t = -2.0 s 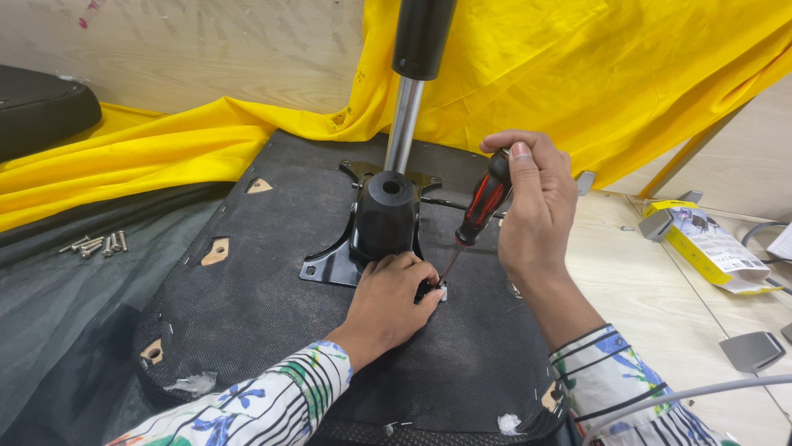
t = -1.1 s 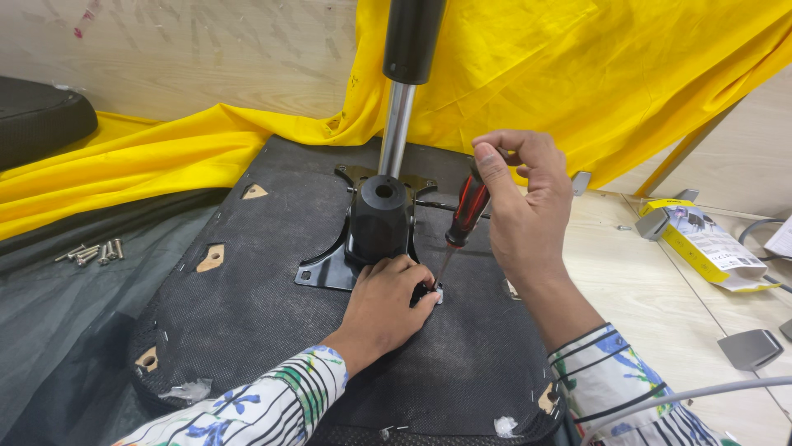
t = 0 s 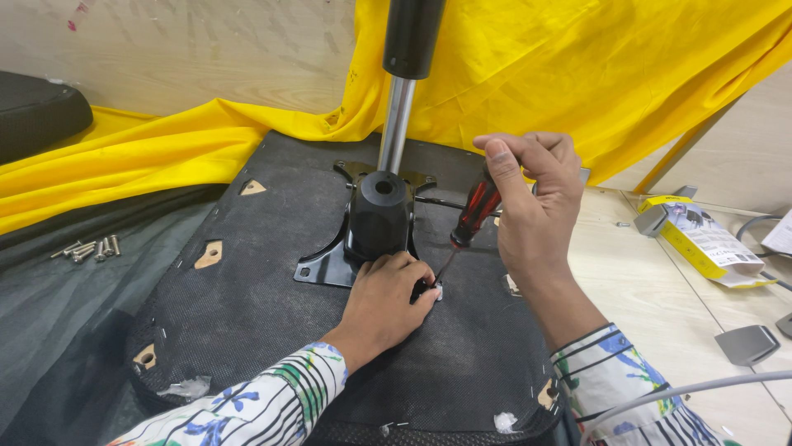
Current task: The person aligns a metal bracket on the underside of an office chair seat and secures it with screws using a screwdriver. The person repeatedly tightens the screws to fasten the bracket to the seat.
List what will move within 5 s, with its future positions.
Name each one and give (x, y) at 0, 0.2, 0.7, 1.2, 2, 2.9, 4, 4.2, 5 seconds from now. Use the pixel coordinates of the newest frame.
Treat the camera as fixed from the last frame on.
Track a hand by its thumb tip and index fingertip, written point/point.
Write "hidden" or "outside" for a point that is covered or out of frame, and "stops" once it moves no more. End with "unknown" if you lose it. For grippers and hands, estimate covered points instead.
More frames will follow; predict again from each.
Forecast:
right hand: (489, 149)/(481, 147) (508, 153)/(493, 137) (480, 147)/(473, 139) (495, 147)/(492, 153) (512, 160)/(486, 149) (516, 159)/(503, 155) (519, 160)/(495, 154) (497, 146)/(504, 154) (480, 144)/(480, 145)

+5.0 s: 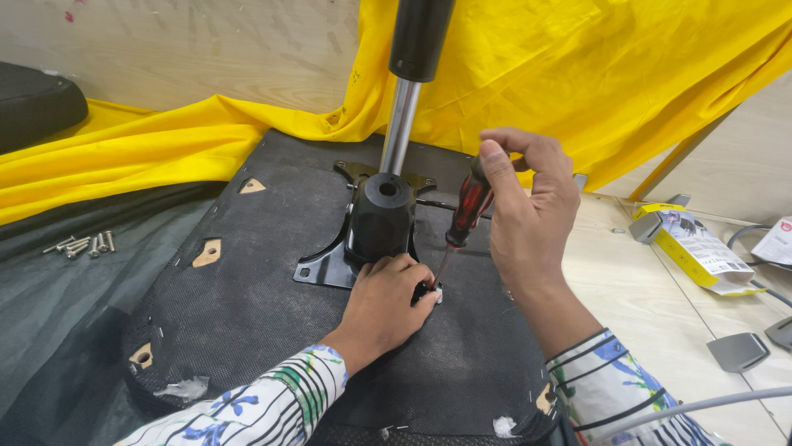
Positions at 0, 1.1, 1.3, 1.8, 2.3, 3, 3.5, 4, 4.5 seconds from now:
red and black screwdriver: (468, 212) (472, 221) (479, 217) (493, 221) (492, 224) (493, 222) (493, 222) (507, 214) (499, 214)
right hand: (487, 149)/(486, 149) (482, 160)/(486, 161) (506, 158)/(498, 132) (520, 161)/(531, 169) (538, 172)/(521, 170) (542, 167)/(512, 157) (532, 176)/(518, 142) (479, 225)/(470, 226) (483, 224)/(480, 242)

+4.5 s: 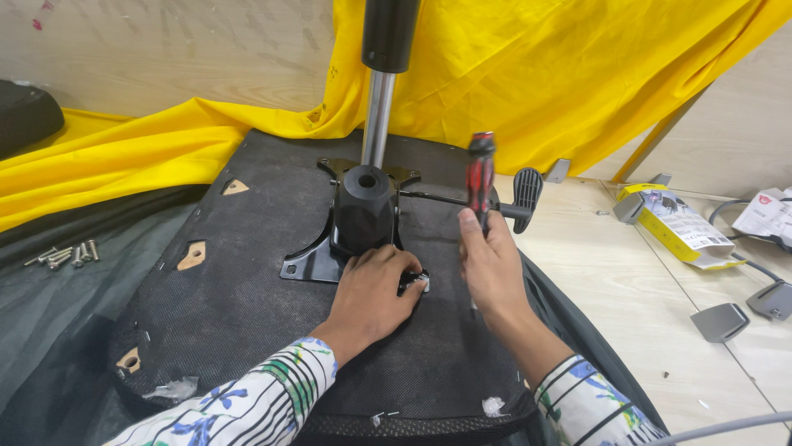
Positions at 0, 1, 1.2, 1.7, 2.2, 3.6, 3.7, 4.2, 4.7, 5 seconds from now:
red and black screwdriver: (479, 198) (473, 249) (477, 250) (477, 220) (459, 231) (465, 239) (480, 228) (497, 229) (489, 225) (486, 225)
left hand: (423, 285)/(414, 271) (425, 293)/(404, 259) (429, 300)/(404, 253) (427, 305)/(407, 267) (430, 305)/(409, 270) (426, 289)/(421, 281) (426, 291)/(419, 282) (427, 292)/(415, 263) (421, 287)/(416, 279) (423, 285)/(417, 282)
right hand: (464, 209)/(462, 227) (513, 211)/(520, 198) (482, 203)/(489, 197) (466, 213)/(493, 193) (436, 253)/(459, 204) (466, 270)/(482, 227) (487, 252)/(497, 225) (507, 206)/(525, 198) (494, 202)/(512, 194) (492, 201)/(511, 193)

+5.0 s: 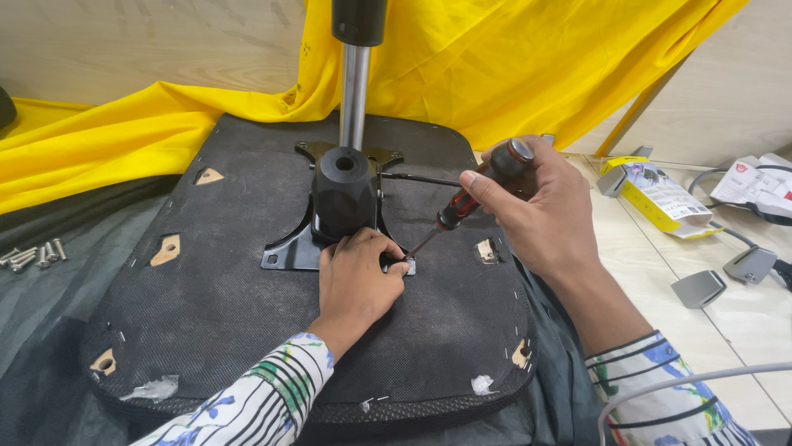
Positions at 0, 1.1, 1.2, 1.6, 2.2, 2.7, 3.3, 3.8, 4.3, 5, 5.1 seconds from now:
red and black screwdriver: (463, 203) (463, 202) (460, 202) (453, 196) (451, 190) stops
right hand: (468, 177)/(488, 168) (465, 175)/(481, 159) (462, 176)/(478, 161) (454, 168)/(488, 135) (463, 145)/(475, 128) (477, 138)/(469, 127) (487, 140)/(475, 108) (465, 139)/(485, 96) (489, 135)/(484, 115) (470, 143)/(460, 124) (474, 138)/(460, 116)

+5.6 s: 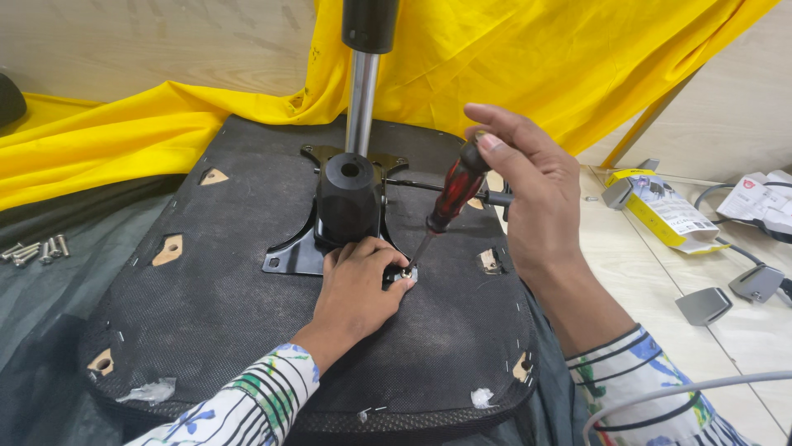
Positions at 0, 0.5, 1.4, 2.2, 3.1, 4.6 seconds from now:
red and black screwdriver: (454, 196) (461, 194) (458, 198) (453, 195) (465, 240) (471, 239)
left hand: (410, 284)/(402, 270) (410, 284)/(402, 270) (408, 283)/(401, 269) (410, 284)/(402, 271) (241, 270)/(275, 238) (258, 254)/(281, 238)
right hand: (490, 142)/(472, 115) (499, 139)/(472, 123) (492, 144)/(474, 111) (457, 161)/(469, 122) (487, 226)/(516, 241) (493, 233)/(518, 243)

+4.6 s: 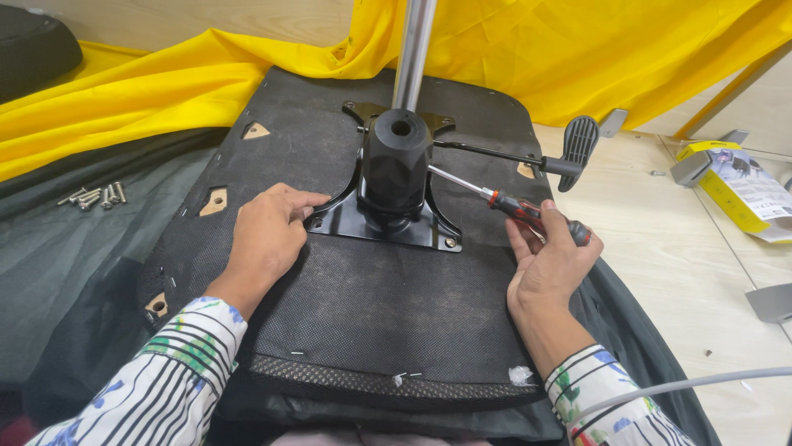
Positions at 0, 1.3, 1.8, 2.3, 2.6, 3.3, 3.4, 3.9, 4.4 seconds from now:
red and black screwdriver: (521, 211) (429, 173) (193, 166) (154, 189) (153, 187) (357, 205) (364, 212) stops
silver screw: hidden hidden hidden (116, 191) (115, 186) (308, 208) (319, 211) hidden hidden
left hand: (304, 212)/(326, 198) (283, 223)/(300, 199) (125, 186)/(133, 167) (127, 200)/(120, 181) (121, 191)/(120, 178) (308, 215)/(314, 202) (316, 217)/(325, 207) (322, 225)/(338, 218) (328, 231)/(340, 216)
right hand: (548, 205)/(573, 218) (456, 175)/(432, 181) (218, 159)/(194, 169) (146, 183)/(147, 188) (135, 182)/(144, 187) (339, 229)/(350, 235) (346, 234)/(359, 238) (351, 230)/(361, 241) (344, 228)/(360, 236)

